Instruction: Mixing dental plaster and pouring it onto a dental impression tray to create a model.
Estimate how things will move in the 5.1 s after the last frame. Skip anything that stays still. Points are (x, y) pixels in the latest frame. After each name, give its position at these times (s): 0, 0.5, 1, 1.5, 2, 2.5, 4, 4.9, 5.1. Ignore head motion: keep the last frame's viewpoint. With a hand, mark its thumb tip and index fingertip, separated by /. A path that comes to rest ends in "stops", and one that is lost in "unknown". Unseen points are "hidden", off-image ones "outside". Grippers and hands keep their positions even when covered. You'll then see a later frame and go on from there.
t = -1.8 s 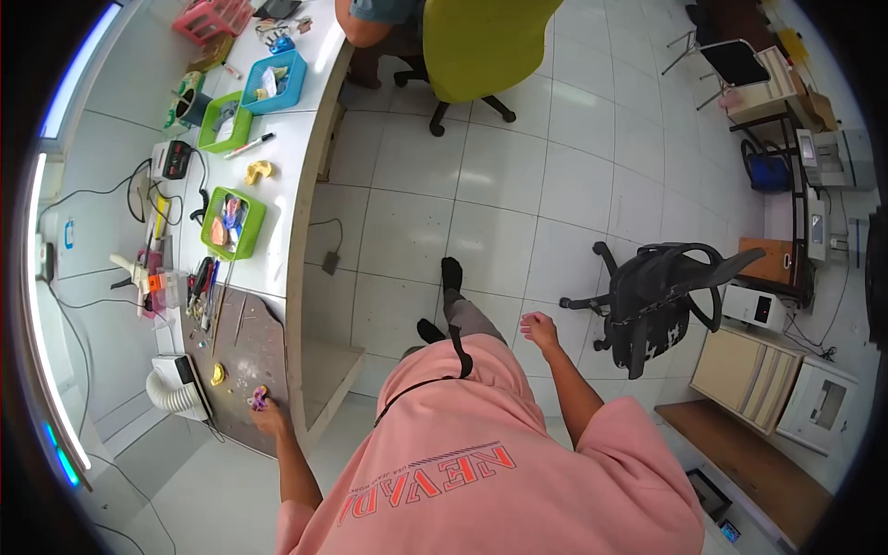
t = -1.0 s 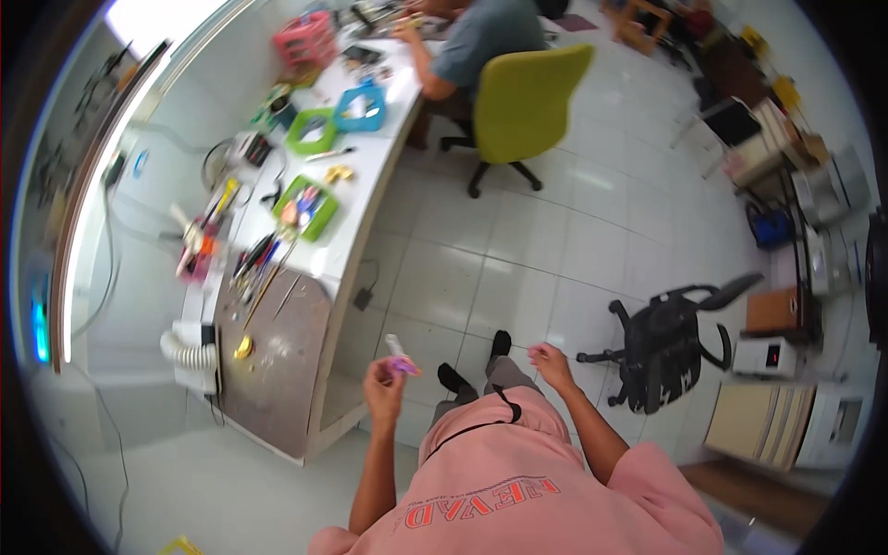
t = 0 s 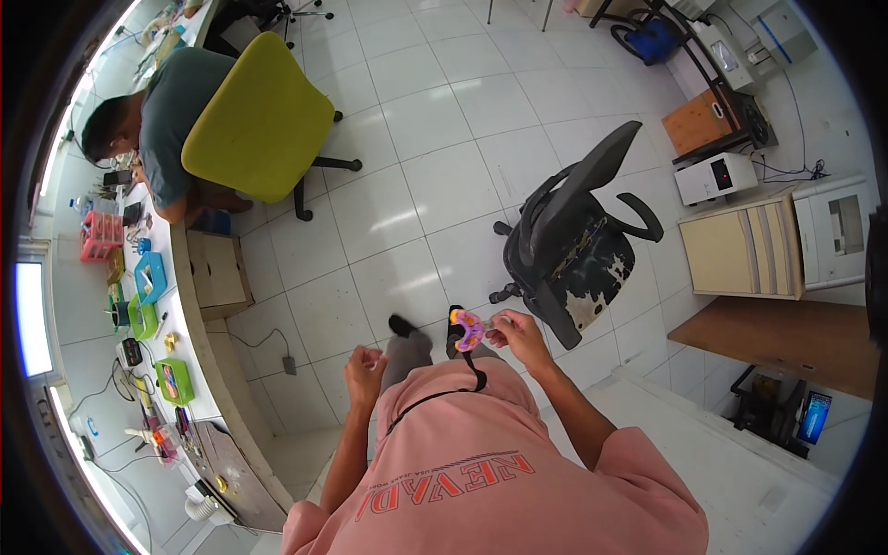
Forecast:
pink and purple dental impression tray: (469, 330) (460, 221) (468, 96) (484, 1) outside outside outside outside outside
left hand: (386, 357)/(378, 354) (359, 355)/(361, 356) (372, 92)/(376, 96) (390, 132)/(385, 141) (409, 58)/(407, 67) outside outside outside outside
right hand: (496, 318)/(490, 325) (486, 216)/(479, 222) (485, 96)/(482, 101) outside/(496, 2) outside outside outside outside outside

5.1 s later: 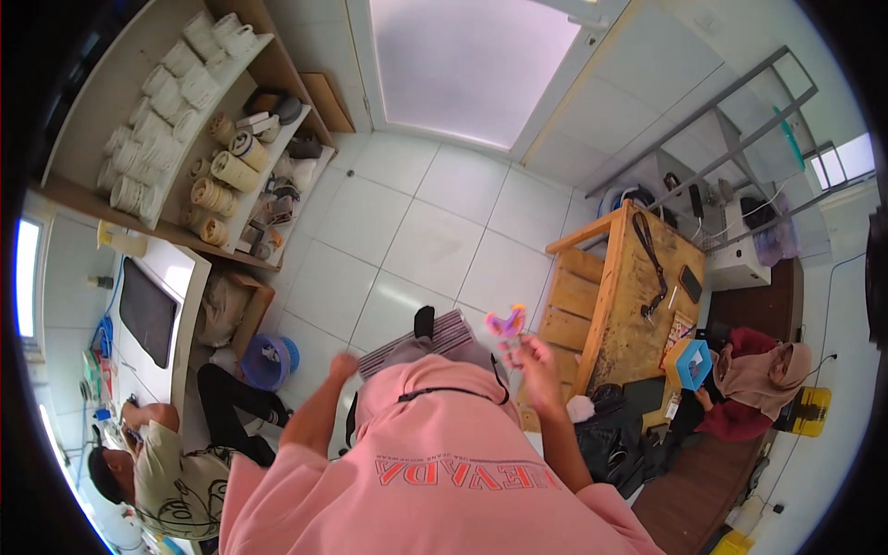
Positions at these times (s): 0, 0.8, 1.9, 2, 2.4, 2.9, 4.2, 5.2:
pink and purple dental impression tray: (506, 326) (625, 182) (598, 102) (594, 103) (560, 101) (484, 76) (473, 32) (520, 23)
white door with frosted glass: (465, 64) (485, 10) outside (446, 3) (414, 65) (348, 98) (376, 40) (414, 57)
left hand: (358, 361)/(353, 363) (591, 32)/(581, 18) (578, 73)/(574, 66) (572, 78)/(567, 72) (550, 124)/(542, 123) (507, 170)/(498, 175) (478, 52)/(471, 55) (492, 28)/(484, 31)
right hand: (513, 350)/(507, 339) (628, 193)/(624, 190) (609, 109)/(604, 110) (606, 110)/(600, 110) (575, 103)/(568, 106) (499, 75)/(493, 79) (484, 32)/(479, 36) (527, 25)/(525, 27)

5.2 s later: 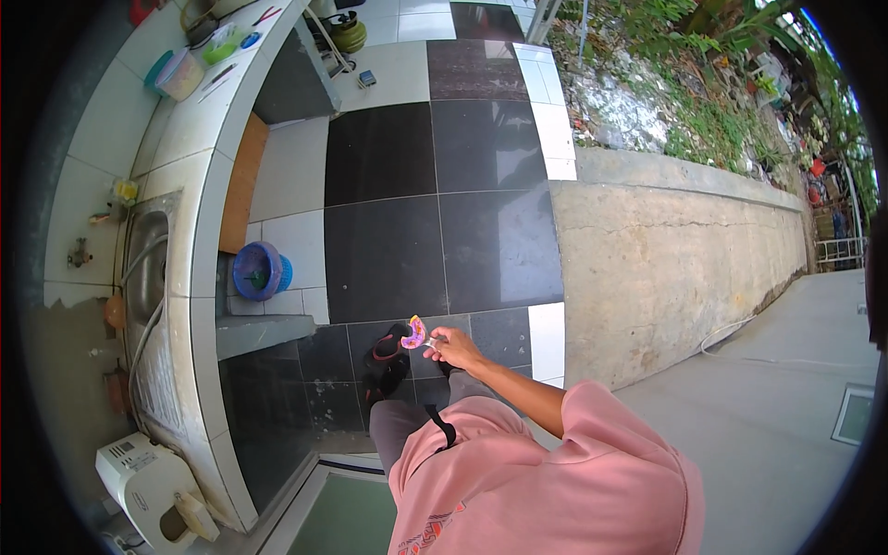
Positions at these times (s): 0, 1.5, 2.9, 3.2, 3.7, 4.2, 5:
pink and purple dental impression tray: (415, 334) (353, 259) (277, 84) (280, 23) (254, 18) stops
left hand: (376, 452)/(367, 449) (350, 439)/(348, 442) (214, 110)/(220, 108) (225, 69)/(229, 69) (224, 57)/(223, 71) (212, 52)/(212, 59) (221, 113)/(223, 115)
right hand: (432, 341)/(429, 337) (365, 262)/(363, 267) (292, 87)/(296, 91) (294, 24)/(296, 28) (264, 15)/(264, 19) (258, 42)/(241, 39) (209, 67)/(209, 65)

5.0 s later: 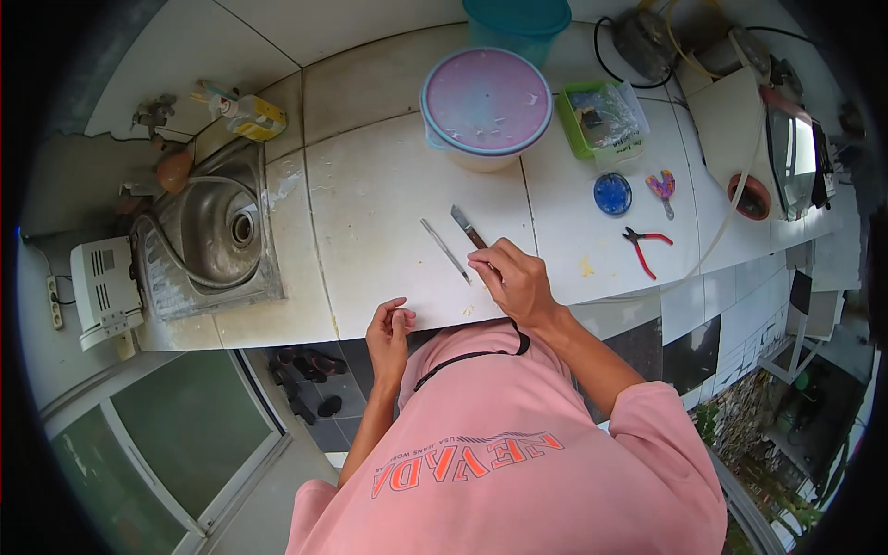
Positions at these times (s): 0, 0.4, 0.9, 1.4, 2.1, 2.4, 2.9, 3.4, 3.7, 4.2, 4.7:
translucent tub of plaster powder: (484, 117) (483, 118) (480, 128) (466, 143) stops
round lilac lid with blue rim: (486, 101) (491, 96) (480, 109) outside (515, 4) stops
pink plastic scoop: hidden hidden hidden (463, 124) (492, 122) (465, 144) (466, 157) (458, 125) (442, 156) (434, 164) (395, 197)
orange rubber mixing bowl: (175, 169) (175, 169) (175, 169) (175, 169) (193, 171) (180, 185) (212, 247) (315, 272) (342, 253) (365, 225) (367, 227)
left hand: (399, 310)/(405, 301) (355, 273)/(364, 261) (454, 138)/(425, 114) (358, 177)/(332, 156) (184, 168)/(169, 175) (173, 179)/(166, 183) (179, 253)/(203, 234) (284, 253)/(322, 246) (315, 231)/(351, 228) (330, 208)/(374, 202) (337, 205)/(379, 203)
right hand: (475, 267)/(481, 260) (449, 151)/(452, 113) (454, 144)/(456, 128) (468, 10)/outside (521, 136)/(526, 143) (485, 150)/(492, 157) (485, 160)/(493, 163) (471, 145)/(469, 148) (453, 163)/(459, 165) (451, 150)/(461, 165) (405, 228)/(405, 206)

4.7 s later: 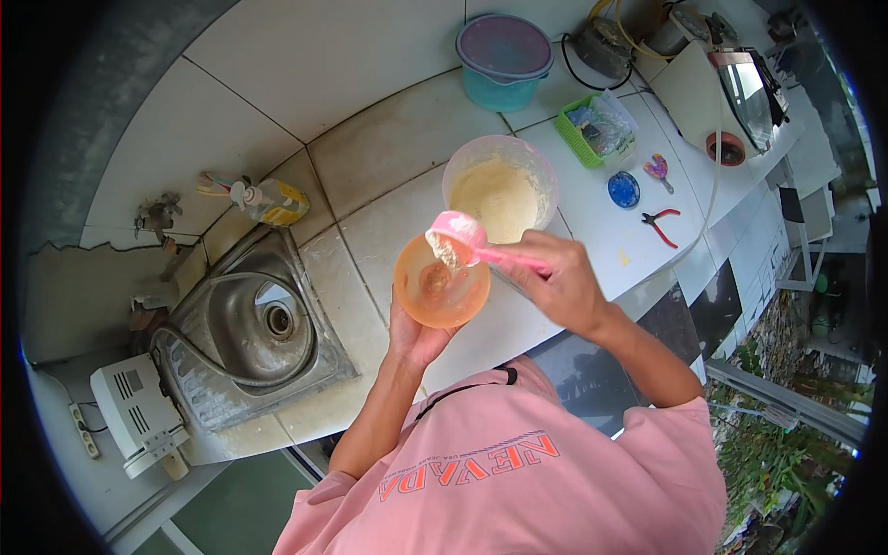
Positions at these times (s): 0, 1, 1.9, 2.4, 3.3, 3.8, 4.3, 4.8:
pink plastic scoop: (475, 246) (504, 199) stops
orange rubber mixing bowl: (441, 282) (356, 327) (209, 419) (198, 409) (185, 404) (186, 329) (186, 266) (182, 263)
light blue mixing spatula: hidden hidden hidden (161, 203) (162, 200) (164, 225) (175, 223) (144, 239)
left hand: (408, 268)/(444, 256) (346, 322)/(377, 303) (233, 400)/(248, 383) (223, 394)/(234, 379) (208, 394)/(217, 376) (204, 319)/(211, 299) (200, 253)/(211, 238) (198, 248)/(204, 226)
right hand: (507, 268)/(498, 250) (572, 225)/(573, 243) (231, 162)/(236, 159) (143, 223)/(160, 203) (150, 221)/(162, 208) (164, 234)/(171, 214) (182, 232)/(183, 218) (154, 243)/(152, 235)

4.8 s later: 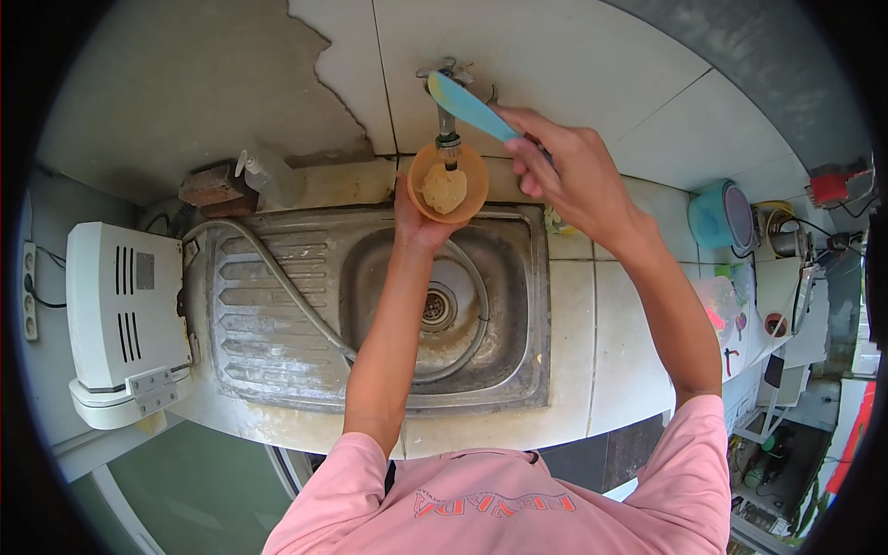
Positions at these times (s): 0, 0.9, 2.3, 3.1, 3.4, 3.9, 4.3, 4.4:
orange rubber mixing bowl: (448, 183) (446, 180) (456, 191) (460, 190) (456, 186) (463, 204) (463, 194) (461, 195)
light blue mixing spatula: (480, 114) (467, 202) (465, 200) (483, 194) (480, 202) (464, 175) (471, 216) (482, 205)
left hand: (417, 170)/(448, 153) (424, 164)/(450, 150) (427, 177)/(456, 162) (420, 187)/(449, 169) (426, 177)/(456, 161) (427, 184)/(460, 174) (423, 190)/(452, 175) (424, 190)/(453, 176)
right hand: (521, 145)/(508, 126) (495, 202)/(484, 197) (501, 198)/(479, 191) (500, 205)/(497, 205) (506, 206)/(502, 206) (502, 181)/(487, 177) (495, 218)/(495, 219) (501, 214)/(501, 215)

